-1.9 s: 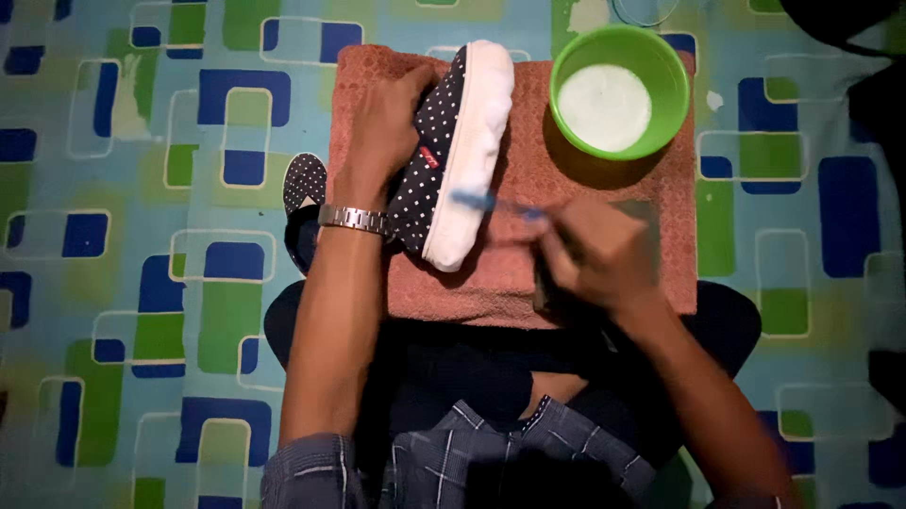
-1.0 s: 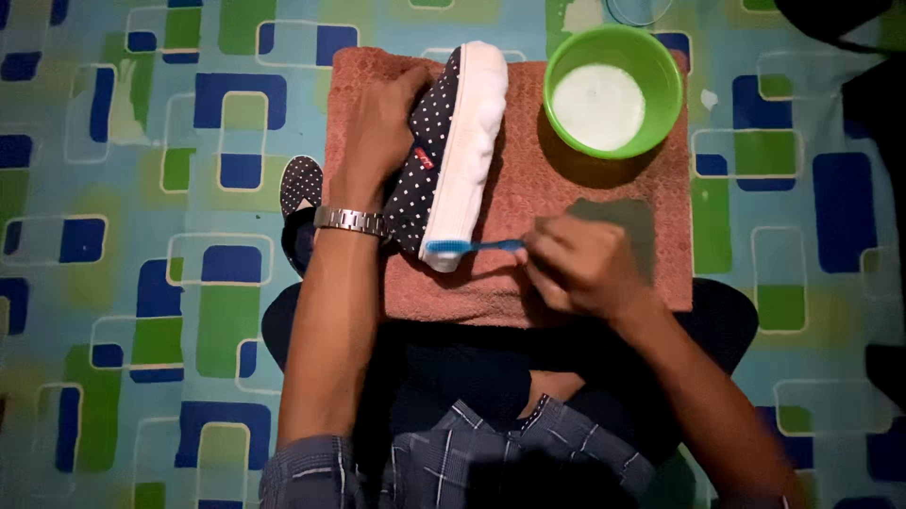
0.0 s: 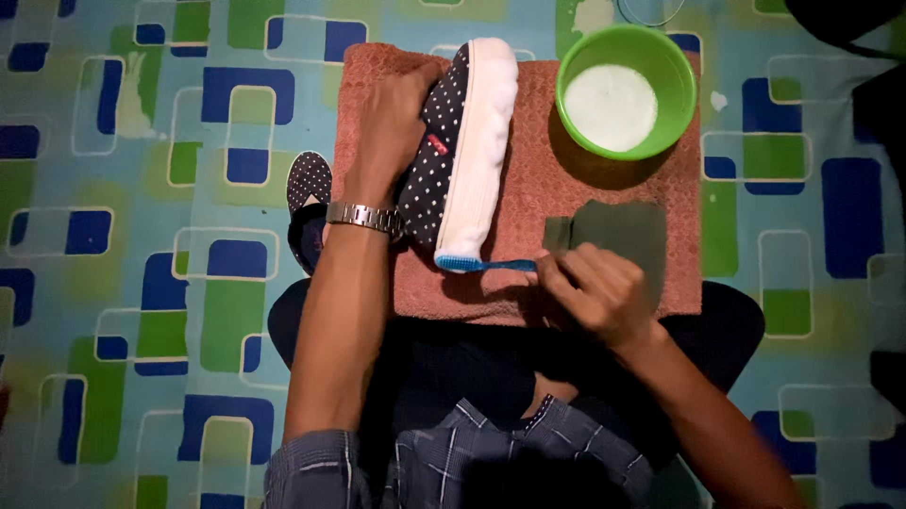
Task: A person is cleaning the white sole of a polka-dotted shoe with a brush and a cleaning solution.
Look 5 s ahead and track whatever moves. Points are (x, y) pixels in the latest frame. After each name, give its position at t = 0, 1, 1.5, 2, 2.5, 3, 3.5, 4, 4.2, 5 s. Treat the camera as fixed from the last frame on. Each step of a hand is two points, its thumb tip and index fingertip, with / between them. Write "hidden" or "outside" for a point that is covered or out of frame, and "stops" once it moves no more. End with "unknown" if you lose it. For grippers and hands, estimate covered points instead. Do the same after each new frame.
navy polka-dot shoe with white sole: (460, 153) (458, 151) (458, 150) (459, 151) (459, 153) (457, 152) (458, 154) (458, 154) (459, 161) (465, 174)
blue toothbrush: (510, 264) (509, 268) (531, 265) (533, 232) (508, 262) (527, 205) (515, 230) (535, 189) (523, 217) (567, 153)
left hand: (421, 100)/(453, 75) (422, 97)/(451, 68) (435, 95)/(456, 69) (441, 95)/(458, 76) (435, 95)/(454, 71) (433, 95)/(456, 72) (434, 94)/(456, 73) (431, 101)/(456, 68) (448, 102)/(473, 70) (466, 119)/(486, 86)
right hand: (541, 272)/(541, 266) (537, 280)/(542, 275) (550, 274)/(560, 267) (553, 249)/(561, 243) (540, 265)/(543, 250) (548, 225)/(555, 231) (537, 231)/(553, 240) (552, 207)/(563, 213) (545, 224)/(553, 223) (593, 170)/(600, 164)

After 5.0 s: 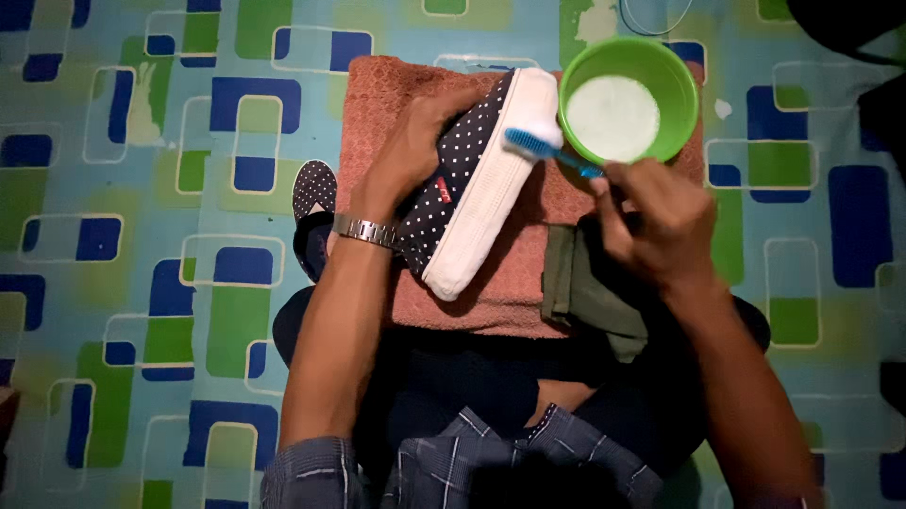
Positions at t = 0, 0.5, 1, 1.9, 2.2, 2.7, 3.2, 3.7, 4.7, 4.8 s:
blue toothbrush: (572, 163) (602, 101) (543, 208) (555, 166) (582, 139) (543, 191) (568, 140) (552, 178) (565, 162) (569, 157)
left hand: (471, 129)/(491, 96) (478, 121)/(499, 101) (472, 124)/(495, 96) (479, 121)/(493, 87) (467, 112)/(492, 82) (465, 108)/(469, 115) (480, 114)/(494, 82) (464, 122)/(493, 88) (460, 125)/(491, 93) (451, 123)/(486, 95)
right hand: (598, 180)/(605, 174) (622, 126)/(627, 133) (574, 215)/(579, 207) (581, 190)/(583, 187) (585, 171)/(584, 179) (547, 220)/(538, 227) (583, 178)/(588, 176) (572, 196)/(580, 197) (583, 186)/(588, 186) (584, 183)/(590, 183)

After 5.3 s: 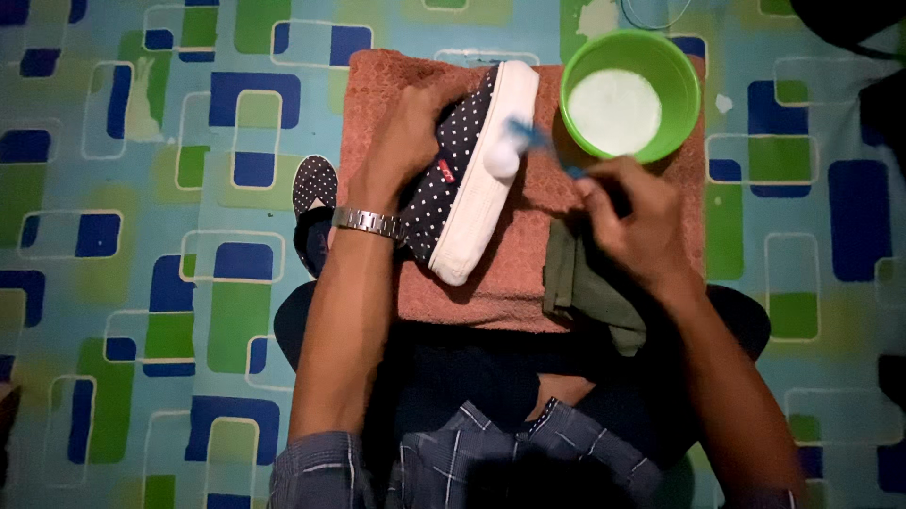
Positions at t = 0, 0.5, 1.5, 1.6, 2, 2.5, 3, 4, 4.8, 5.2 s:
blue toothbrush: (563, 164) (545, 182) (532, 212) (551, 183) (556, 188) (522, 240) (560, 194) (554, 210) (520, 250) (541, 220)
left hand: (429, 126)/(459, 113) (438, 121)/(476, 95) (431, 124)/(473, 92) (440, 122)/(478, 90) (444, 125)/(486, 94) (441, 123)/(478, 91) (448, 125)/(466, 118) (442, 122)/(468, 114) stops
right hand: (580, 186)/(586, 180) (573, 188)/(576, 185) (570, 211)/(566, 202) (571, 201)/(573, 195) (578, 212)/(577, 202) (553, 242)/(557, 235) (578, 220)/(578, 214) (570, 235)/(572, 231) (545, 262)/(544, 250) (558, 244)/(562, 236)

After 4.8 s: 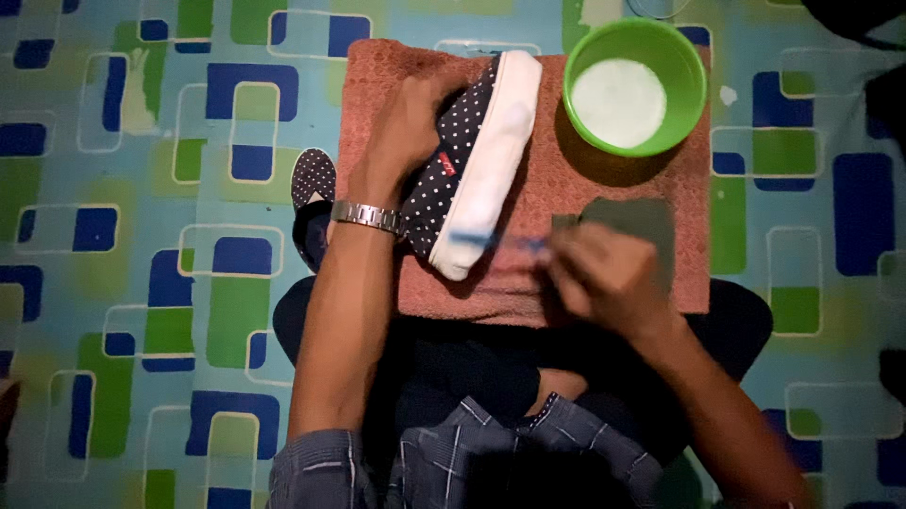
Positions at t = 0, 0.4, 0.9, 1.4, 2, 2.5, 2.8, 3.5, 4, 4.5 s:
blue toothbrush: (521, 243) (542, 212) (526, 227) (556, 166) (540, 188) (550, 172) (558, 154) (553, 153) (526, 192) (553, 166)
left hand: (433, 116)/(472, 99) (439, 115)/(471, 100) (442, 119)/(473, 93) (451, 119)/(488, 88) (446, 112)/(460, 104) (440, 113)/(463, 103) (424, 112)/(466, 98) (419, 113)/(462, 89) (431, 115)/(459, 102) (444, 114)/(474, 89)
right hand: (547, 255)/(546, 243) (560, 237)/(563, 229) (558, 227)/(557, 215) (571, 192)/(574, 186) (567, 198)/(569, 194) (572, 188)/(575, 180) (581, 179)/(580, 172) (582, 184)/(577, 165) (566, 198)/(563, 189) (576, 186)/(577, 174)

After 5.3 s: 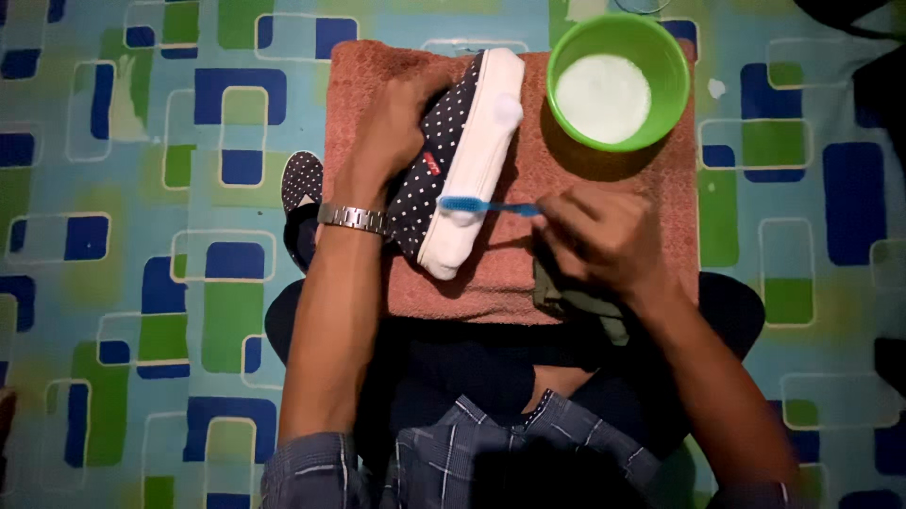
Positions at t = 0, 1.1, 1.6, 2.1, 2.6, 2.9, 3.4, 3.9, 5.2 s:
navy polka-dot shoe with white sole: (454, 161) (455, 150) (450, 138) (446, 134) (444, 133) (446, 134) (448, 131) (449, 144) (462, 163)
blue toothbrush: (512, 209) (532, 123) (493, 172) (480, 232) (478, 265) (509, 197) (484, 233) (531, 163) (538, 173)
left hand: (416, 118)/(457, 79) (463, 88)/(478, 78) (435, 95)/(439, 67) (440, 80)/(445, 50) (446, 72)/(458, 64) (450, 76)/(451, 68) (446, 70)/(461, 53) (441, 74)/(456, 90) (448, 110)/(465, 86)
right hand: (544, 210)/(547, 202) (536, 165)/(544, 152) (498, 208)/(505, 192) (484, 257)/(486, 244) (494, 290)/(496, 269) (512, 234)/(514, 227) (484, 272)/(483, 272) (551, 196)/(550, 189) (561, 195)/(565, 194)

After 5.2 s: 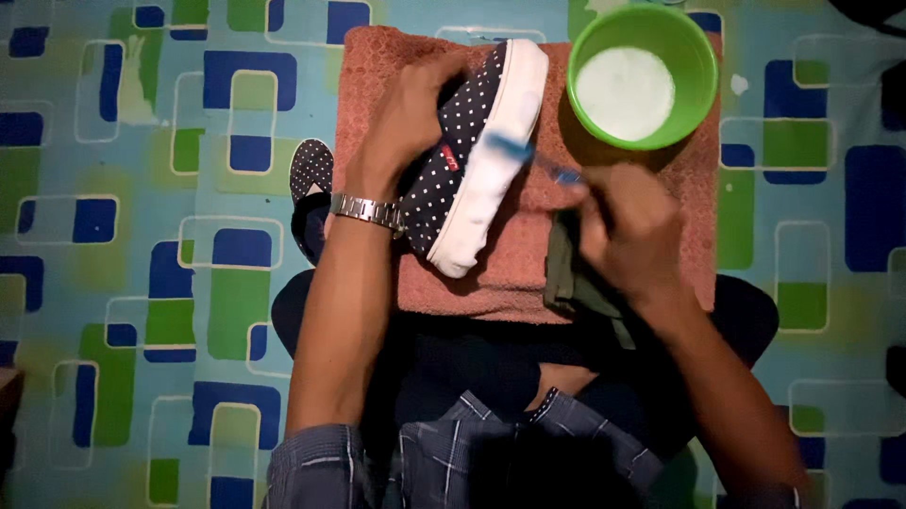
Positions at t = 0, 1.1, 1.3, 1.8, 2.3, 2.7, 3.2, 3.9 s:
navy polka-dot shoe with white sole: (473, 156) (474, 155) (470, 153) (471, 153) (473, 155) (474, 154) (475, 141) (476, 124)
blue toothbrush: (552, 168) (566, 146) (559, 152) (556, 180) (552, 168) (546, 173) (555, 170) (548, 186)
left hand: (460, 100)/(479, 75) (445, 101)/(472, 80) (458, 97)/(469, 87) (445, 99)/(471, 77) (434, 97)/(467, 84) (422, 102)/(472, 63) (458, 81)/(479, 58) (428, 78)/(459, 74)
right hand: (576, 192)/(579, 191) (590, 168)/(592, 167) (583, 170)/(586, 172) (581, 188)/(585, 186) (569, 189)/(574, 192) (570, 189)/(574, 190) (582, 185)/(587, 185) (571, 199)/(577, 200)

